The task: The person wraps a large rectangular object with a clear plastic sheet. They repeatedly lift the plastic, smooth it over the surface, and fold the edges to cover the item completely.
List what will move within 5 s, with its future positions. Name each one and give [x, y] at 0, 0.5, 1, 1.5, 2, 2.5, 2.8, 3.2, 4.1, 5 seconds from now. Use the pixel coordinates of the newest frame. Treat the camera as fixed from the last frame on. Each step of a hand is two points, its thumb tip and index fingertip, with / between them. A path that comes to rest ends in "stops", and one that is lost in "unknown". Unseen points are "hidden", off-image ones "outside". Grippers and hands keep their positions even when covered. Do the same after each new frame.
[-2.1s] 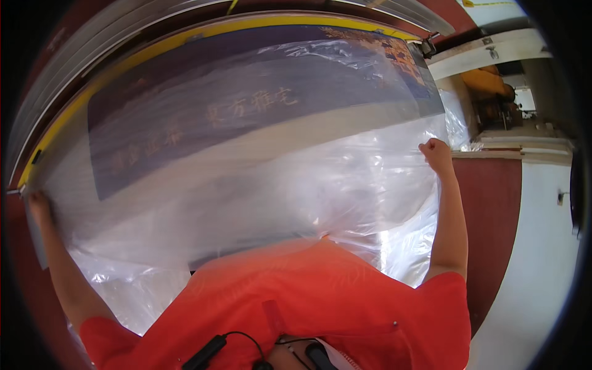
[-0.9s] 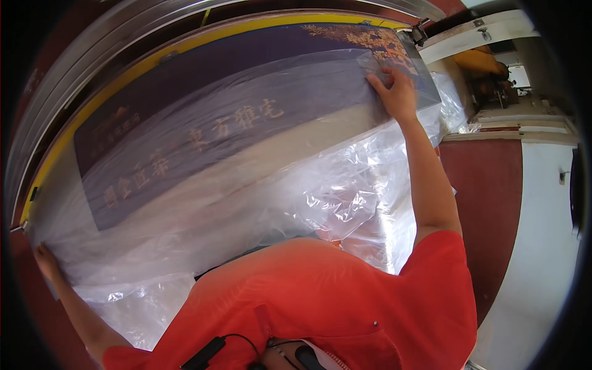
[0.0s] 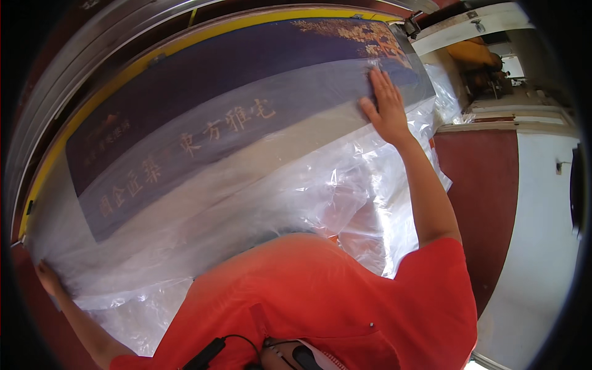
clear plastic sheet: [236, 176] [236, 178] [238, 176] [237, 177] [229, 168] [213, 131] [208, 130] [215, 134] [262, 179] [314, 159]
left hand: [40, 261]/[39, 265] [40, 264]/[40, 268] [40, 266]/[39, 269] [41, 268]/[39, 271] [25, 268]/[27, 267] [22, 222]/[20, 224] [23, 225]/[21, 225] [23, 221]/[25, 221] [54, 175]/[52, 171] [256, 55]/[258, 57]
right hand: [358, 102]/[373, 72] [362, 87]/[375, 66] [380, 60]/[390, 55] [369, 76]/[376, 63] [382, 48]/[385, 52] [357, 7]/[363, 15] [365, 9]/[366, 19] [379, 13]/[373, 18] [249, 163]/[242, 109] [309, 107]/[322, 70]

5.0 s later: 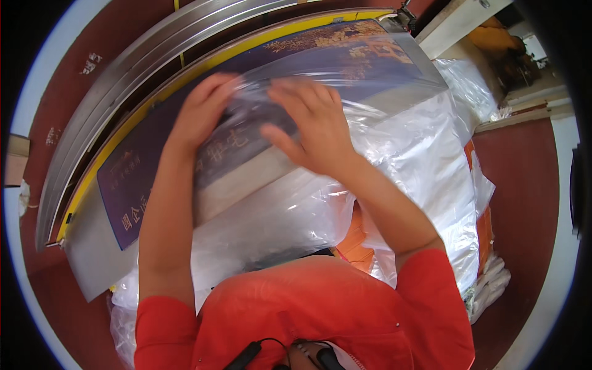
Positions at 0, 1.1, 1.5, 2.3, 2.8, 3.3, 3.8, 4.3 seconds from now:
clear plastic sheet: [296, 180] [261, 158] [228, 198] [155, 271] [139, 266] [161, 261] [204, 208] [215, 201]
left hand: [233, 87]/[238, 87] [71, 217]/[67, 214] [78, 244]/[75, 245] [76, 241]/[77, 238] [75, 233]/[78, 231] [75, 234]/[77, 236] [78, 248]/[80, 252] [79, 263]/[80, 267]
right hand: [273, 132]/[278, 91] [437, 82]/[440, 60] [422, 78]/[421, 64] [233, 284]/[224, 264] [115, 314]/[121, 311] [460, 96]/[444, 89] [425, 98]/[430, 81] [272, 103]/[266, 65]

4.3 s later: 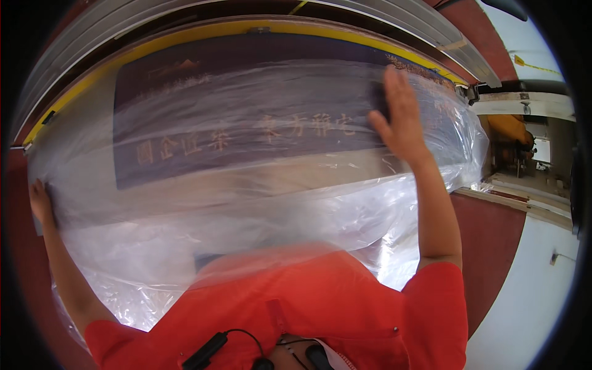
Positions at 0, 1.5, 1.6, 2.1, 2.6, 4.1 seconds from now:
clear plastic sheet: [259, 166] [237, 136] [236, 137] [236, 139] [265, 170] [208, 177]
left hand: [38, 181]/[38, 185] [43, 114]/[49, 117] [44, 115]/[47, 122] [32, 113]/[38, 114] [213, 47]/[203, 41] [24, 191]/[27, 185]
right hand: [378, 109]/[392, 77] [426, 56]/[421, 59] [427, 56]/[421, 58] [397, 48]/[395, 50] [346, 63]/[342, 67] [372, 53]/[375, 58]

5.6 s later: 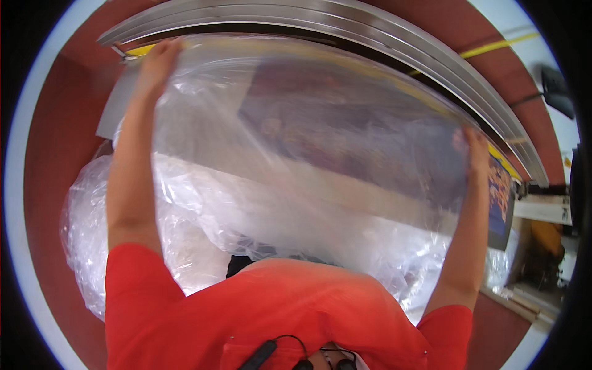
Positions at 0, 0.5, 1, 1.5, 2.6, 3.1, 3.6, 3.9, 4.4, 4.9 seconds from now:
clear plastic sheet: [305, 153] [267, 231] [290, 236] [423, 230] [386, 219] [390, 222] [413, 234] [450, 274] [408, 240] [384, 221]
left hand: [177, 47]/[176, 58] [185, 176]/[182, 168] [68, 165]/[66, 161] [177, 50]/[174, 49] [148, 76]/[142, 69] [155, 76]/[149, 71] [293, 76]/[304, 55] [410, 338]/[427, 318] [336, 40]/[350, 23] [246, 47]/[249, 44]
right hand: [468, 125]/[461, 128] [315, 188]/[319, 191] [408, 283]/[409, 278] unknown

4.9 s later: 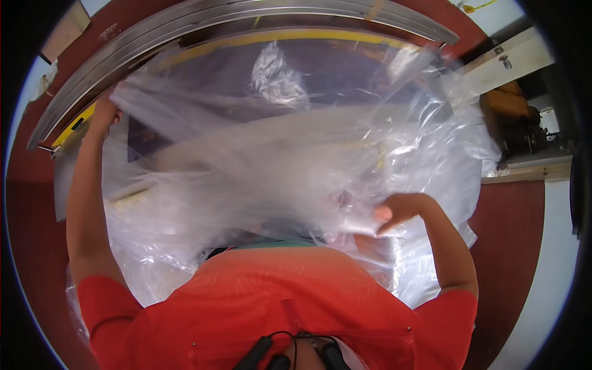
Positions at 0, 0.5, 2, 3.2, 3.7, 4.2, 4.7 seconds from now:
clear plastic sheet: [273, 153] [176, 178] [184, 175] [214, 164] [220, 157] [208, 158] [205, 141]
left hand: [113, 96]/[115, 93] [71, 165]/[70, 153] [113, 156]/[96, 144] [63, 189]/[60, 190] [63, 182]/[63, 187] [50, 212]/[53, 207] [69, 131]/[70, 136]
right hand: [381, 217]/[379, 204] [318, 83]/[319, 59] unknown

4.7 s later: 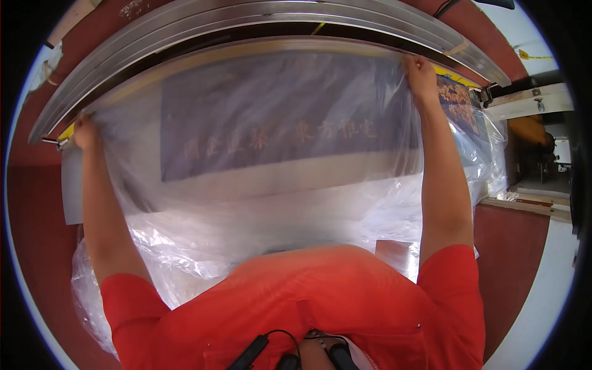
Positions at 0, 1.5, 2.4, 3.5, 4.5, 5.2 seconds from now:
clear plastic sheet: [259, 153] [260, 167] [281, 190] [264, 184] [250, 149] [234, 181]
left hand: [84, 113]/[85, 117] [111, 106]/[112, 99] [87, 181]/[86, 186] [69, 208]/[73, 202] [96, 102]/[102, 105] [92, 179]/[94, 182]
right hand: [405, 59]/[407, 66] [333, 70]/[333, 75] [405, 129]/[415, 113] [384, 72]/[392, 71] [432, 63]/[425, 67] [447, 64]/[452, 66]

